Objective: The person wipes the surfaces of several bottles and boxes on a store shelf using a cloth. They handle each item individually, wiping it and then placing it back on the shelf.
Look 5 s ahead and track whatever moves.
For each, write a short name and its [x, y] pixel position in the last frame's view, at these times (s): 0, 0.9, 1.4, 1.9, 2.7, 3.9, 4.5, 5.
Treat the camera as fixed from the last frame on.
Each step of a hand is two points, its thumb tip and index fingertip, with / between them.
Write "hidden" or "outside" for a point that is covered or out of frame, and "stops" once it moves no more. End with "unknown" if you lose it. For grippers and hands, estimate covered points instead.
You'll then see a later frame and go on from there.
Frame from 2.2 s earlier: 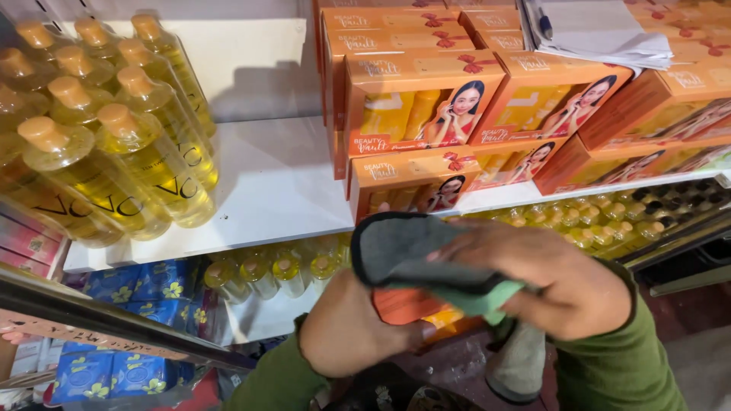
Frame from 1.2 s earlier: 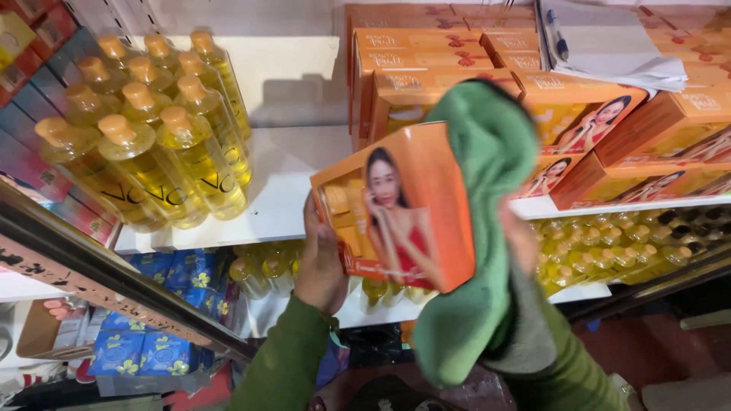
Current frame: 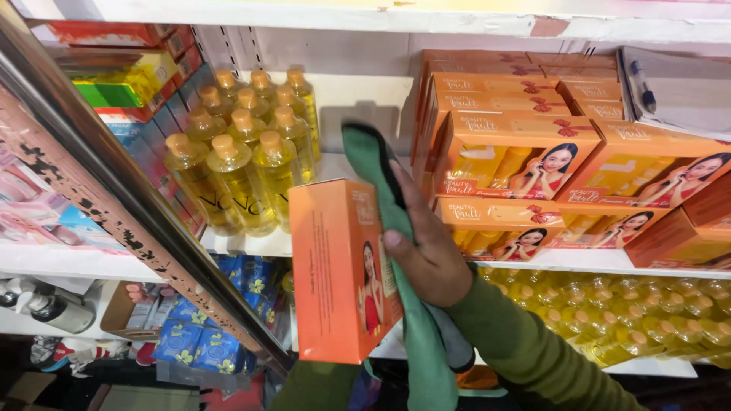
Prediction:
green and grey cloth: [409, 274] [480, 287] [515, 318] [506, 331] [506, 336] [496, 345] [545, 327] [531, 311]
orange Beauty Vault box: [343, 268] [358, 228] [369, 219] [371, 196] [371, 179] [375, 143] [369, 136] [369, 136]
left hand: [367, 264]/[370, 230] [352, 250]/[298, 227] [368, 244]/[310, 214] [368, 223]/[307, 198] [375, 202]/[343, 206] [380, 161]/[361, 157] [385, 200]/[376, 190] [454, 273]/[432, 228]
right hand: [386, 244]/[392, 178] [497, 258]/[492, 217] [535, 292]/[523, 258] [527, 314]/[512, 283] [524, 323]/[513, 291] [511, 336]/[507, 304] [568, 297]/[569, 271] [553, 281]/[569, 243]

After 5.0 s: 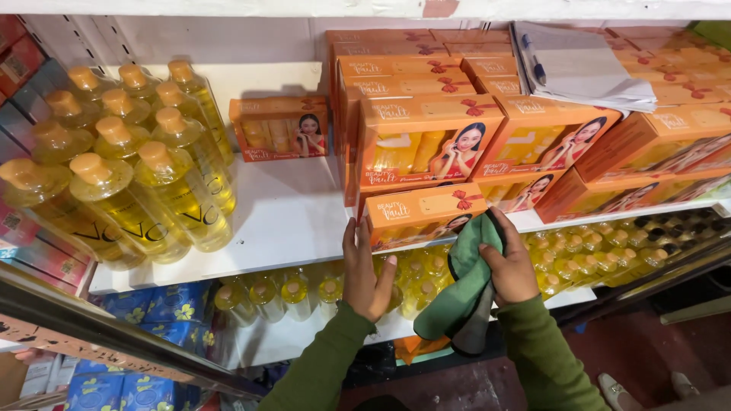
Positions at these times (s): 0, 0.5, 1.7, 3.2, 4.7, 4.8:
green and grey cloth: [466, 280] [472, 282] [451, 237] [418, 256] [491, 251] [431, 250]
orange Beauty Vault box: [425, 217] [428, 230] [423, 244] [437, 222] [411, 253] [387, 261]
left hand: [390, 258]/[361, 217] [403, 268]/[374, 221] [412, 278]/[399, 234] [405, 263]/[399, 233] [376, 246]/[377, 235] [374, 257]/[379, 245]
right hand: [481, 248]/[491, 209] [489, 247]/[496, 211] [463, 258]/[447, 232] [431, 280]/[418, 248] [506, 251]/[519, 207] [409, 288]/[449, 213]

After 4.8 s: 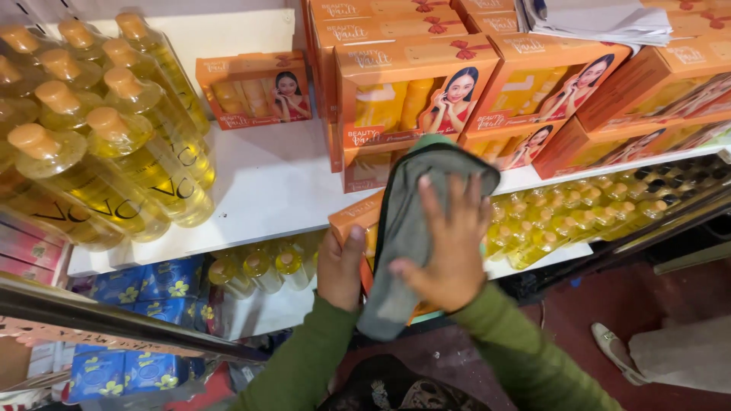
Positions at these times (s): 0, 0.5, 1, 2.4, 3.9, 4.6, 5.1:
green and grey cloth: [413, 223] [383, 233] [407, 227] [312, 302] [377, 261] [416, 244] [415, 244]
orange Beauty Vault box: [371, 234] [341, 235] [315, 235] [266, 246] [266, 233] [260, 201] [255, 197]
left hand: [357, 231]/[363, 217] [302, 251]/[313, 239] [243, 256]/[290, 220] [230, 255]/[260, 225] [254, 238]/[216, 202] [273, 223]/[186, 215] [265, 229]/[290, 188]
right hand: [391, 262]/[432, 182] [378, 247]/[386, 199] [389, 249]/[429, 203] [353, 333]/[323, 305] [403, 239]/[396, 200] [452, 222]/[447, 192] [446, 223]/[441, 194]

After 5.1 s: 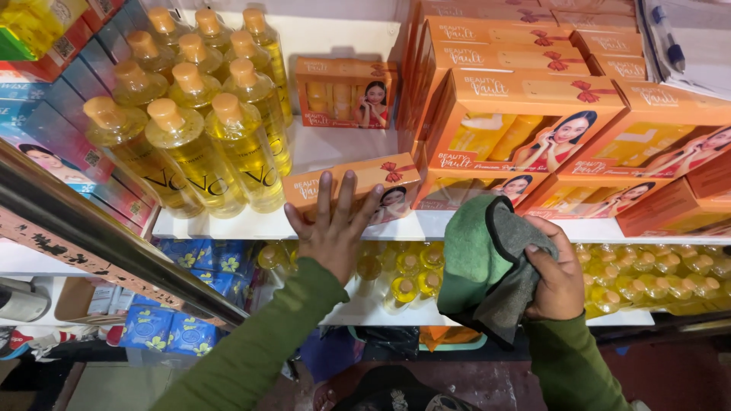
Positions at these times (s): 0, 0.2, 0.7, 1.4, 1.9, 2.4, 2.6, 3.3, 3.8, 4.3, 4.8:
green and grey cloth: [489, 265] [494, 266] [499, 262] [511, 267] [515, 269] [579, 220] [574, 217] [526, 215] [517, 225] [521, 204] [528, 204]
orange Beauty Vault box: [352, 192] [350, 184] [350, 154] [337, 112] [341, 114] [358, 119] stops
orange Beauty Vault box: [523, 122] [523, 122] [523, 122] [523, 122] [523, 122] [543, 120] [546, 138] [466, 221] [443, 222] [441, 196] [434, 207]
left hand: [340, 223]/[376, 188] [344, 206]/[372, 169] [350, 168]/[369, 130] [340, 122]/[356, 90] [340, 123]/[359, 87] [487, 158]/[460, 98] [490, 190]/[452, 127] [451, 288]/[434, 226] [421, 253]/[402, 212] [412, 239]/[397, 196] [402, 238]/[392, 204]
right hand: [528, 249]/[527, 219] [532, 249]/[531, 220] [536, 248]/[533, 218] [550, 253]/[549, 224] [556, 251]/[551, 223] [638, 213]/[647, 167] [625, 209]/[634, 165] [470, 265]/[482, 225] [512, 228]/[514, 200] [521, 207]/[527, 174] [552, 216]/[573, 197]

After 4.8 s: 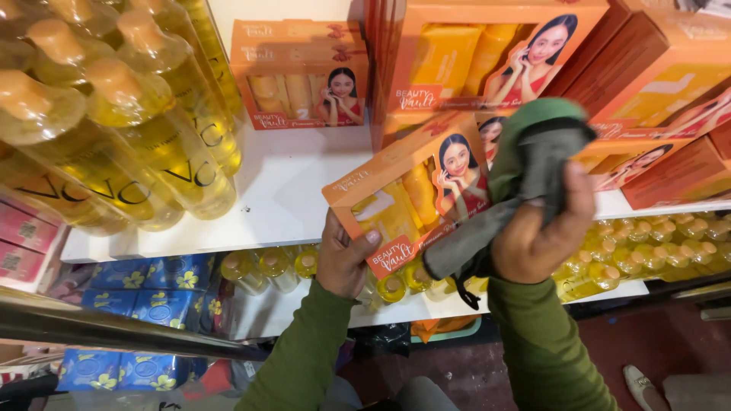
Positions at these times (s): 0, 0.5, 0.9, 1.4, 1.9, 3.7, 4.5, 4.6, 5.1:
green and grey cloth: [525, 183] [444, 180] [489, 279] [505, 283] [486, 359] [429, 340] [489, 333] [502, 322] [508, 267]
orange Beauty Vault box: [411, 194] [370, 223] [403, 228] [437, 211] [414, 295] [351, 318] [424, 273] [441, 250] [460, 190]
orange Beauty Vault box: [467, 170] [467, 170] [467, 170] [467, 170] [467, 170] [332, 389] [317, 297] [324, 266] [324, 177]
left hand: [374, 235]/[361, 193] [334, 225]/[339, 193] [340, 233]/[337, 195] [334, 295]/[343, 260] [307, 333]/[334, 316] outside/[294, 381] [302, 304]/[285, 299] [300, 277]/[284, 274] [301, 200]/[280, 192]
right hand: [554, 196]/[582, 170] [369, 247]/[378, 189] [475, 218]/[491, 149] [510, 206]/[511, 169] [481, 290]/[482, 247] [412, 284]/[405, 252] [494, 267]/[489, 240] [510, 250]/[506, 225] [538, 190]/[536, 171]

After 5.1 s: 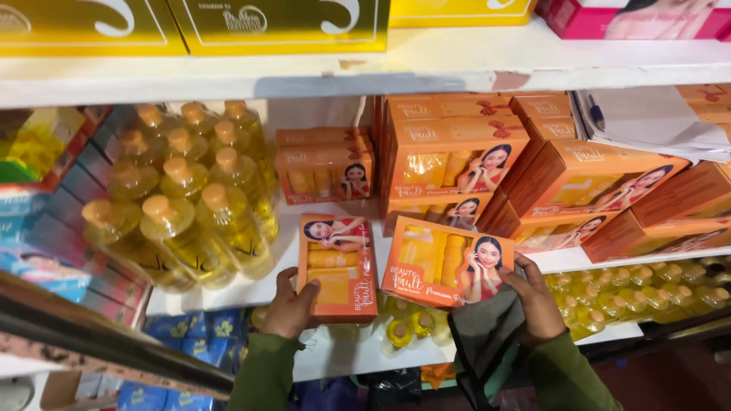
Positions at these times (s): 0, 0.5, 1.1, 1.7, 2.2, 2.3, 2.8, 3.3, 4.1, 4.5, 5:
green and grey cloth: [489, 337] [509, 344] [420, 253] [416, 287] [437, 313] [482, 286] [410, 281] [420, 288] [484, 271] [544, 239] [503, 257]
orange Beauty Vault box: [448, 266] [441, 285] [428, 250] [432, 269] [427, 274] [419, 277] [431, 273] [426, 283] [424, 293] [426, 263] [411, 254]
orange Beauty Vault box: [337, 266] [334, 240] stops
left hand: [316, 280]/[298, 271] [347, 283]/[326, 244] [408, 305]/[391, 262] [412, 320]/[401, 269] [409, 322]/[419, 287] [408, 322]/[431, 290] [402, 320]/[416, 293] [404, 321]/[420, 298] [403, 330]/[414, 294] [366, 275]/[386, 257] [382, 291]/[399, 268]
right hand: [507, 273]/[506, 254] [508, 267]/[504, 236] [434, 294]/[432, 258] [437, 291]/[434, 262] [463, 293]/[454, 266] [497, 256]/[494, 229] [404, 320]/[392, 275] [426, 305]/[414, 254] [494, 262]/[495, 219] [551, 263]/[603, 224] [476, 288]/[495, 258]

